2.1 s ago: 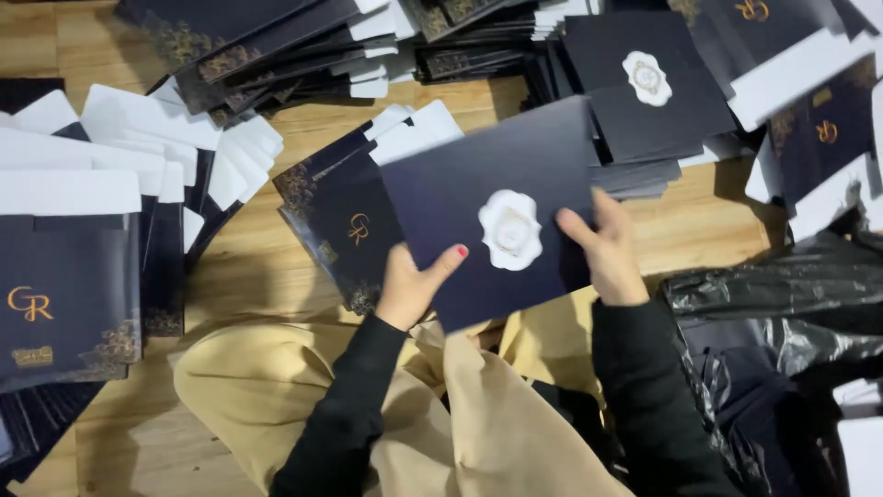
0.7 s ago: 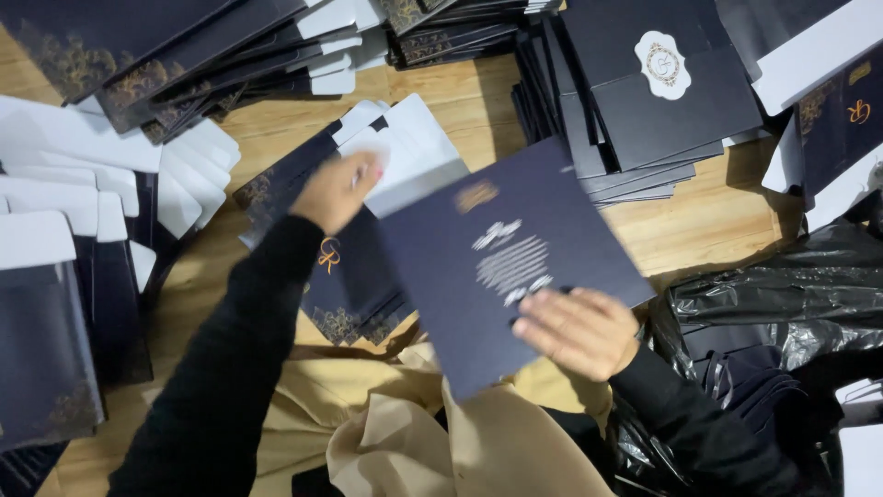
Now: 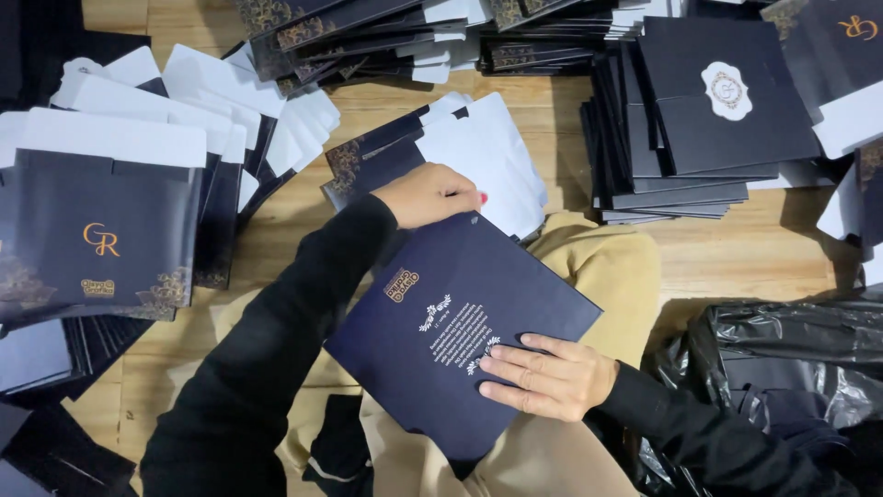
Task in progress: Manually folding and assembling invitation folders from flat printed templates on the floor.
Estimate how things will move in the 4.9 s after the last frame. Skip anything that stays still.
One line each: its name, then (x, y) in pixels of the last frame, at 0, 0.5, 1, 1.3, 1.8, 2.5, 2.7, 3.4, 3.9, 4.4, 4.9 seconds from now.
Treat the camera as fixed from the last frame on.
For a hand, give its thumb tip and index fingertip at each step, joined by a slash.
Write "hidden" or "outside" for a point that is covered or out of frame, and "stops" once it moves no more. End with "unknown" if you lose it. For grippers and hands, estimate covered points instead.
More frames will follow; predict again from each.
navy invitation card with white seal: (462, 331) (463, 345) (461, 349) (459, 350) (580, 267) (741, 230) (733, 226) (707, 211) (773, 229) outside (751, 313)
navy envelope with gold GR monogram: (448, 173) (448, 173) (448, 173) (448, 173) (448, 173) (448, 173) (448, 173) (395, 185) (436, 196) (621, 300) (605, 304)
left hand: (483, 202)/(442, 205) (472, 229)/(483, 232) (479, 244)/(476, 237) (473, 233)/(472, 239) (388, 182)/(410, 168) (408, 247)/(432, 204) (392, 165)/(423, 155) (386, 190)/(366, 165) (395, 154)/(395, 149) (553, 193)/(562, 191) (555, 311)/(625, 300)
right hand: (510, 389)/(483, 383) (515, 400)/(489, 399) (514, 404)/(486, 401) (509, 401)/(485, 402) (622, 295)/(596, 292) (781, 292)/(784, 284) unknown

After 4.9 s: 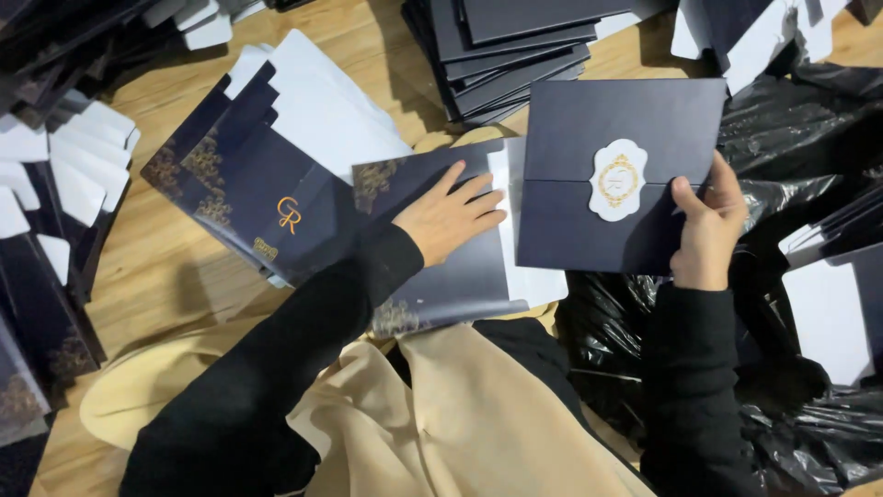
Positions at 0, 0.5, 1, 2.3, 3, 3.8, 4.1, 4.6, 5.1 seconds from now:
navy invitation card with white seal: (620, 177) (570, 217) (565, 221) (543, 224) (504, 219) (488, 221) (485, 220) (498, 214) (491, 232)
navy envelope with gold GR monogram: (444, 242) (424, 248) (417, 248) (405, 252) (395, 247) (394, 256) (405, 252) (414, 245) (414, 245)
left hand: (445, 249)/(501, 212) (469, 240)/(465, 231) (467, 242)/(466, 234) (369, 192)/(355, 186) (350, 221)/(347, 222) (407, 205)/(457, 168) (448, 186)/(453, 187) (448, 192)/(453, 191) (454, 206)/(464, 199)
right hand: (675, 181)/(703, 144) (629, 202)/(661, 165) (626, 203)/(652, 167) (604, 208)/(628, 170) (552, 197)/(580, 150) (541, 188)/(565, 136) (534, 189)/(547, 144) (549, 181)/(560, 148) (530, 216)/(546, 190)

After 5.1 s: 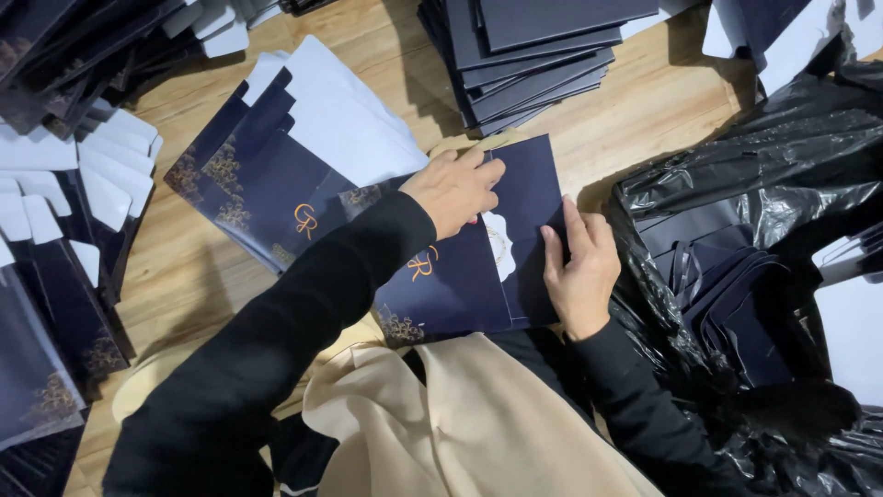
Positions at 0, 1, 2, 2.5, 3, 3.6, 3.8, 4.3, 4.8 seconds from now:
navy invitation card with white seal: (508, 243) (502, 197) hidden hidden hidden hidden hidden hidden hidden
navy envelope with gold GR monogram: (430, 257) (436, 243) (265, 263) (146, 269) (127, 284) (40, 376) (50, 356) outside (17, 343)
left hand: (471, 215)/(481, 208) (376, 248)/(382, 243) (243, 287)/(247, 277) (114, 333)/(149, 311) (107, 351)/(152, 294) (128, 409)/(126, 446) (88, 448)/(85, 491) (2, 427)/outside (87, 278)/(15, 309)
right hand: (549, 227)/(566, 201) (518, 203)/(528, 184) (313, 217)/(300, 179) (438, 136)/(439, 115) (651, 138)/(627, 121) (424, 267)/(409, 240) (423, 278)/(422, 254) (396, 284)/(397, 267) (562, 33)/(582, 4)

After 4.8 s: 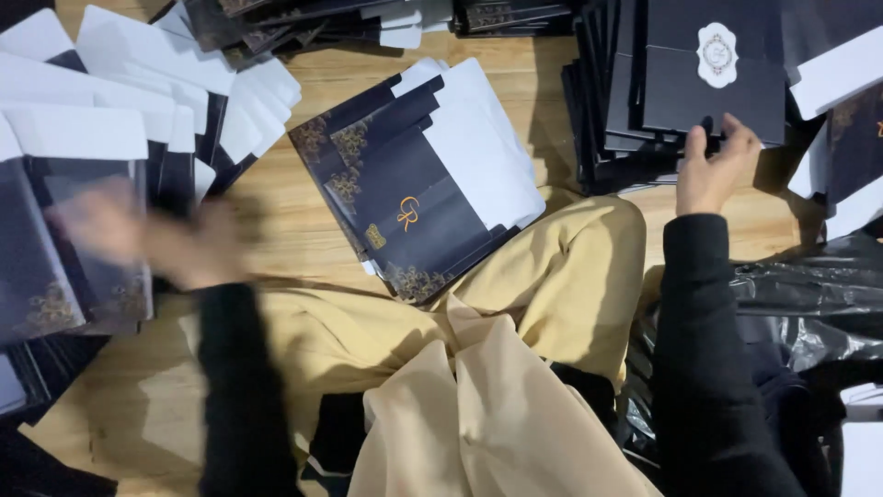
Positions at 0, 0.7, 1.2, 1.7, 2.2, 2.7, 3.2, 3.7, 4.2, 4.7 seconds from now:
navy envelope with gold GR monogram: (421, 200) (409, 221) (478, 128) (696, 145) (849, 157) stops
navy envelope with gold GR monogram: hidden hidden (458, 243) (416, 214) (423, 196) (420, 205) (417, 204) (418, 206) (414, 195) (414, 195)
navy invitation card with white seal: (716, 58) (716, 58) (716, 58) (716, 58) (716, 58) (701, 67) (704, 86) outside (721, 70) (750, 98)
navy invitation card with white seal: hidden hidden hidden hidden hidden hidden hidden (711, 62) (634, 52) (691, 66)
left hand: (181, 201)/(112, 209) (339, 225)/(318, 201) (354, 193)/(350, 161) (363, 221)/(336, 188) (342, 202)/(330, 193) (380, 225)/(357, 188) (416, 252)/(445, 186) (418, 254)/(432, 193) (573, 130)/(561, 91) (648, 79)/(637, 64)
right hand: (687, 133)/(716, 117) (575, 185)/(587, 164) (554, 228)/(547, 224) outside/(855, 112) (566, 196)/(573, 178) (732, 117)/(772, 137) (741, 159)/(743, 170) outside (735, 152)/(735, 161) (793, 126)/(797, 134)

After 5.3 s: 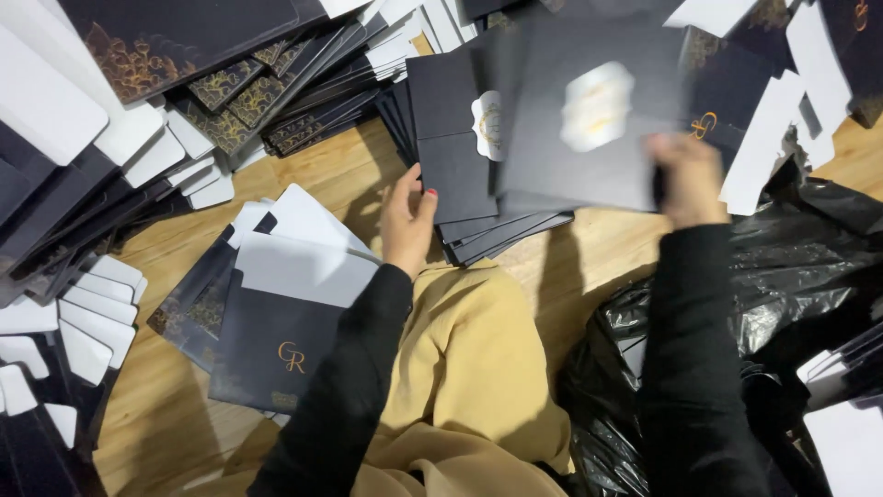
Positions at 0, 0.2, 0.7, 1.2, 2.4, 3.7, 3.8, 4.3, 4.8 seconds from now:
navy envelope with gold GR monogram: (287, 338) (287, 338) (287, 338) (287, 338) (290, 369) (398, 396) (400, 394) (391, 401) (393, 415)
navy invitation card with white seal: (596, 108) (557, 123) (528, 138) (507, 138) (525, 175) (547, 361) (553, 368) (542, 379) (541, 374)
navy invitation card with white seal: (508, 124) hidden hidden hidden hidden (508, 191) stops
left hand: (429, 193)/(418, 168) (437, 203)/(419, 172) (383, 198)/(409, 182) (379, 284)/(364, 239) (316, 346)/(314, 343) (446, 420)/(463, 401) (447, 420)/(462, 403) (447, 421)/(461, 407) (470, 414)/(466, 392)
right hand: (650, 143)/(658, 139) (612, 145)/(614, 137) (472, 170)/(462, 169) (528, 169)/(600, 114) (598, 214)/(605, 213) (637, 365)/(642, 325) (638, 374)/(642, 335) (622, 395)/(627, 355) (591, 346)/(614, 313)

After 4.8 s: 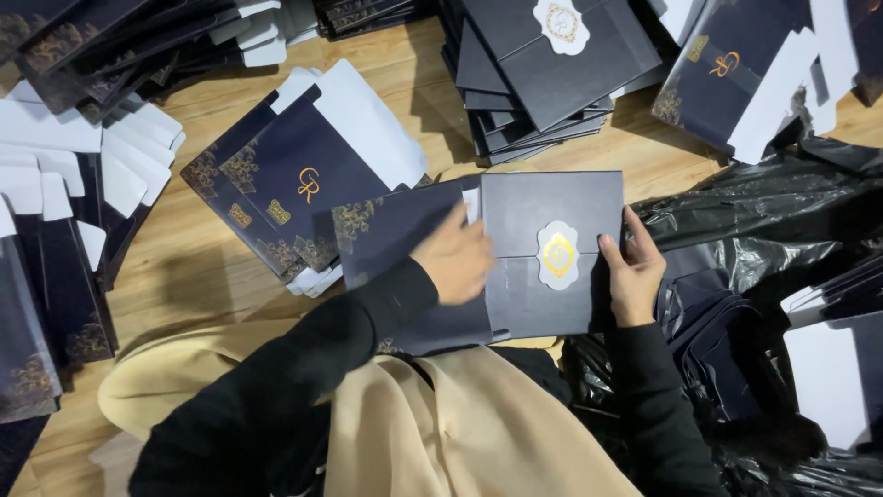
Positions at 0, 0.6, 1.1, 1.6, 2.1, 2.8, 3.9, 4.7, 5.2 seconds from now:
navy envelope with gold GR monogram: (414, 269) (415, 277) (414, 276) (421, 277) (408, 272) (392, 255) (397, 281) (388, 278) outside
navy invitation card with white seal: (555, 254) (561, 262) (563, 263) (560, 267) (536, 267) (482, 239) (482, 266) hidden hidden
left hand: (486, 279)/(483, 263) (476, 215)/(465, 215) (470, 197)/(472, 182) (480, 199)/(483, 189) (457, 201)/(431, 164) (318, 240)/(293, 224) (476, 253)/(455, 246) (360, 274)/(340, 271) outside
right hand: (602, 238)/(628, 207) (618, 248)/(644, 219) (618, 245)/(646, 215) (620, 250)/(642, 220) (594, 250)/(616, 215) (547, 220)/(562, 180) (488, 250)/(489, 242) (454, 249)/(451, 238) (465, 190)/(464, 171)

